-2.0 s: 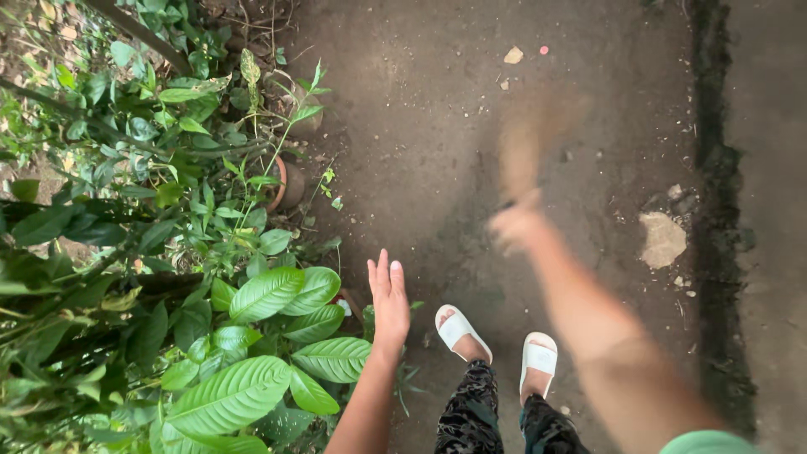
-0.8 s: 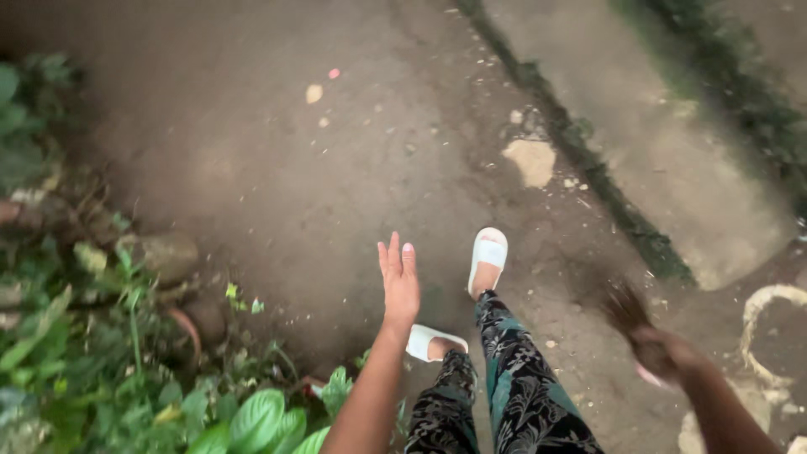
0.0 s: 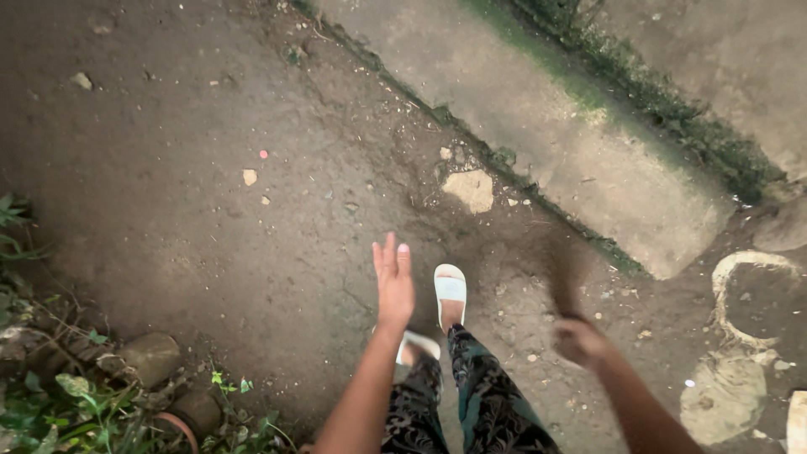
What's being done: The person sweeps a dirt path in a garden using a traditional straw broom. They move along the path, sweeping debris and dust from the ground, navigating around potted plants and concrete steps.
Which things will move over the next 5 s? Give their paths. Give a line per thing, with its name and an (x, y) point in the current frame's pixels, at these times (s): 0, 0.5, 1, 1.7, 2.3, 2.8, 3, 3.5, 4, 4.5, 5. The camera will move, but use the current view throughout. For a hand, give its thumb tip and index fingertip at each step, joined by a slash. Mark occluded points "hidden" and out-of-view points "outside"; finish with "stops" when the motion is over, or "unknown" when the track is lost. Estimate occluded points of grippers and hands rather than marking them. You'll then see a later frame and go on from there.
straw broom with black binding: (566, 290) (585, 271) (550, 233) (714, 253) (753, 298) (578, 216) (702, 292) (530, 184) (680, 283) (613, 261) (598, 187)
left hand: (403, 250)/(389, 235) (450, 228)/(435, 210) (486, 212)/(472, 190) (497, 210)/(483, 188) (513, 189)/(499, 168) (523, 182)/(506, 160) (498, 182)/(484, 161) (516, 196)/(500, 172) (500, 202)/(484, 180) (524, 204)/(508, 179) (518, 202)/(501, 176)
right hand: (548, 321)/(548, 328) (653, 408)/(639, 369) (537, 328)/(539, 297) (660, 310)/(661, 293) (720, 314)/(722, 309) (610, 331)/(620, 281) (692, 387)/(703, 367) (538, 280)/(548, 242) (610, 312)/(622, 314) (656, 382)/(643, 339) (541, 261)/(534, 249)

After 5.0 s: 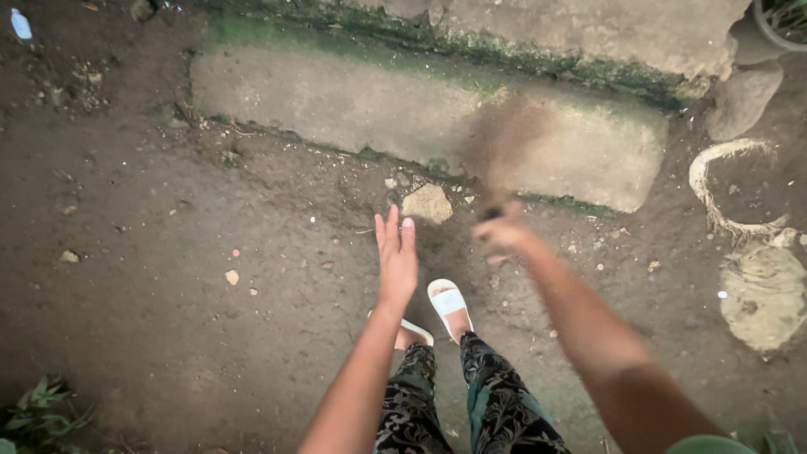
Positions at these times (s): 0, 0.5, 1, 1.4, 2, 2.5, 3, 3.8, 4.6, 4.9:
straw broom with black binding: (501, 170) (419, 196) (395, 131) (411, 8) outside outside outside outside outside outside
left hand: (408, 224)/(392, 206) (411, 217)/(393, 202) (392, 196)/(378, 180) (426, 150)/(409, 137) (497, 105)/(476, 94) (510, 79)/(485, 70) (478, 34)/(453, 25) outside outside (516, 7)/(499, 2)
right hand: (481, 254)/(473, 245) (474, 297)/(476, 243) (449, 260)/(458, 201) (470, 120)/(473, 74) (579, 82)/(586, 61) outside (530, 27)/outside outside outside outside

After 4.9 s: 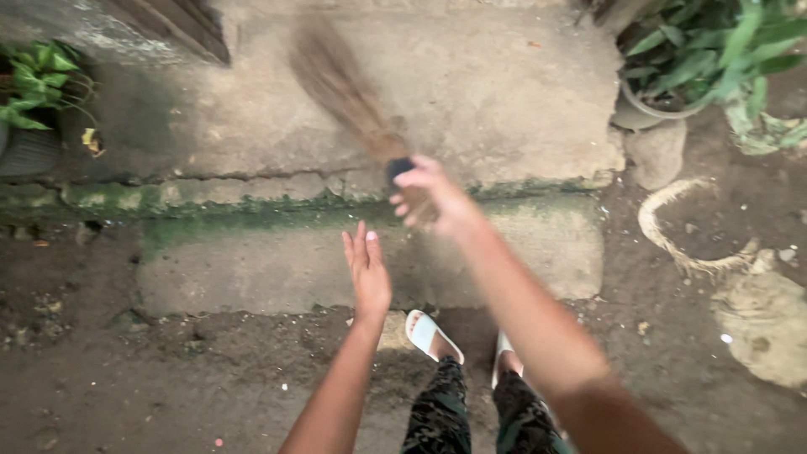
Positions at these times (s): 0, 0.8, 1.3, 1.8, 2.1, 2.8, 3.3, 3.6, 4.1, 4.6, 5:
straw broom with black binding: (359, 116) (617, 139) (653, 149) (704, 192) (494, 230) (562, 163) (693, 195) (718, 248) (666, 284) (797, 290) (495, 300)
left hand: (372, 238)/(361, 223) (485, 257)/(468, 239) (516, 262)/(498, 242) (506, 276)/(485, 253) (492, 275)/(464, 249) (504, 270)/(478, 245) (515, 271)/(492, 247) (506, 267)/(485, 245) (526, 265)/(499, 241) (426, 323)/(403, 303) (351, 379)/(336, 360)
right hand: (402, 178)/(408, 157) (626, 190)/(608, 183) (636, 236)/(644, 208) (665, 296)/(669, 262) (549, 303)/(533, 264) (624, 246)/(592, 222) (722, 312)/(702, 270) outside/(750, 314) (782, 390)/(719, 364) (765, 383)/(770, 357) (471, 346)/(473, 338)

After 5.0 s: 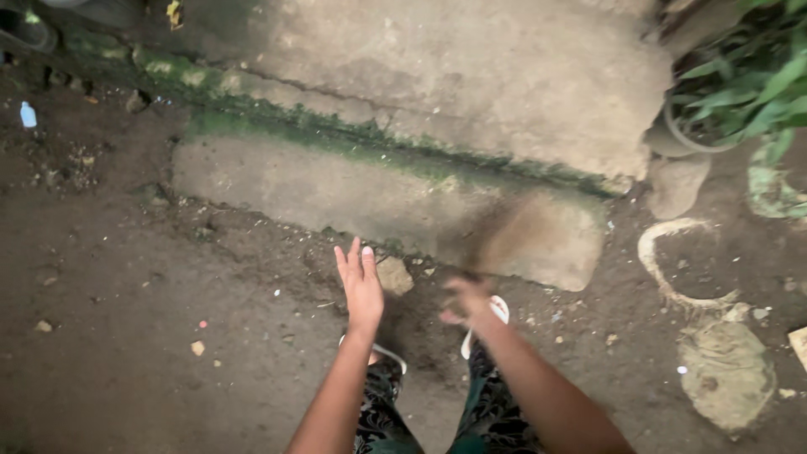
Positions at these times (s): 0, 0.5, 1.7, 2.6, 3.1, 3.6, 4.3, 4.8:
straw broom with black binding: (498, 246) (474, 297) (295, 212) (286, 325) (277, 355) (304, 353) (455, 366) (309, 352)
left hand: (367, 253)/(355, 239) (263, 267)/(261, 252) (154, 295)/(157, 282) (158, 321)/(158, 311) (160, 320)/(162, 309) (192, 336)/(191, 324) (221, 364)/(220, 348) (182, 353)/(186, 339)
right hand: (466, 277)/(468, 276) (454, 349)/(462, 344) (257, 250)/(265, 247) (265, 355)/(276, 358) (259, 427)/(303, 396) (304, 416)/(315, 413) (449, 394)/(454, 398) (339, 435)/(335, 386)

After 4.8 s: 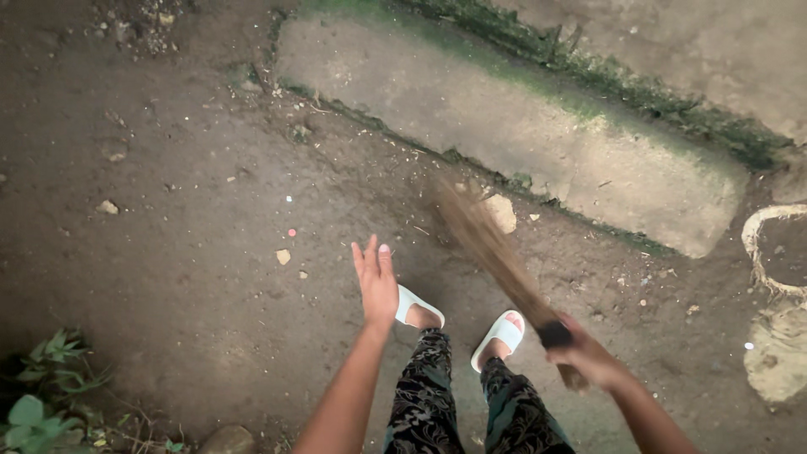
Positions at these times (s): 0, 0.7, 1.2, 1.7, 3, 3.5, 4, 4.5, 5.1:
straw broom with black binding: (504, 271) (552, 289) (451, 245) (449, 237) (577, 221) (475, 218) (473, 129) (419, 84) (389, 162)
left hand: (383, 250)/(372, 236) (371, 232)/(364, 218) (360, 226)/(353, 212) (342, 232)/(336, 218) (336, 226)/(332, 212) (358, 208)/(353, 194) (345, 173)/(338, 162) (335, 165)/(329, 156) (318, 187)/(312, 181)
right hand: (546, 358)/(546, 309) (541, 334)/(545, 332) (462, 311)/(472, 267) (449, 302)/(466, 260) (535, 267)/(535, 256) (534, 335)/(531, 287) (440, 194)/(452, 183) (466, 178)/(470, 126) (444, 230)/(439, 188)

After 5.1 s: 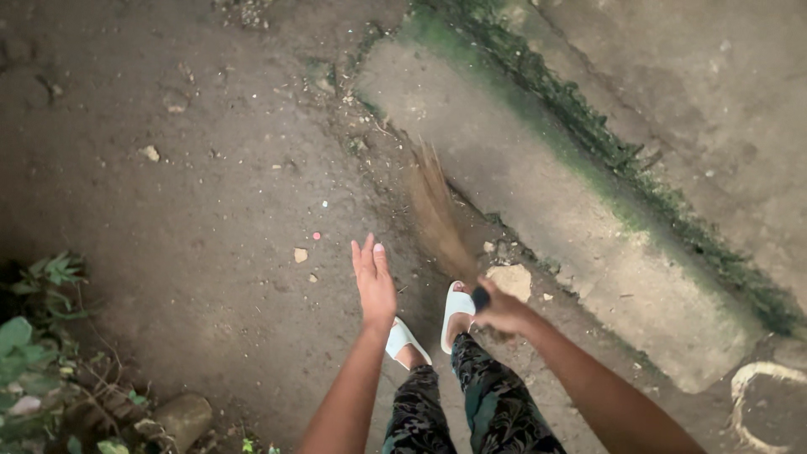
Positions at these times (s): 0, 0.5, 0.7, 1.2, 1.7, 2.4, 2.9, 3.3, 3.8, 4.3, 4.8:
straw broom with black binding: (446, 237) (450, 268) (481, 263) (452, 254) (420, 228) (451, 283) (428, 265) (348, 323) (402, 388) (433, 353) (366, 347)
left hand: (378, 249)/(370, 235) (378, 260)/(370, 246) (379, 258)/(372, 246) (375, 257)/(367, 244) (362, 274)/(353, 261) (348, 293)/(339, 279) (333, 345)/(323, 330) (338, 371)/(326, 353) (335, 407)/(324, 388) (322, 420)/(313, 402) (295, 440)/(288, 424)
right hand: (481, 325)/(485, 276) (516, 347)/(508, 296) (508, 353)/(515, 303) (488, 334)/(483, 289) (468, 296)/(461, 251) (530, 364)/(517, 305) (501, 334)/(479, 279) (420, 373)/(409, 328) (433, 448)/(436, 412) (427, 414)/(435, 402) (441, 416)/(433, 364)

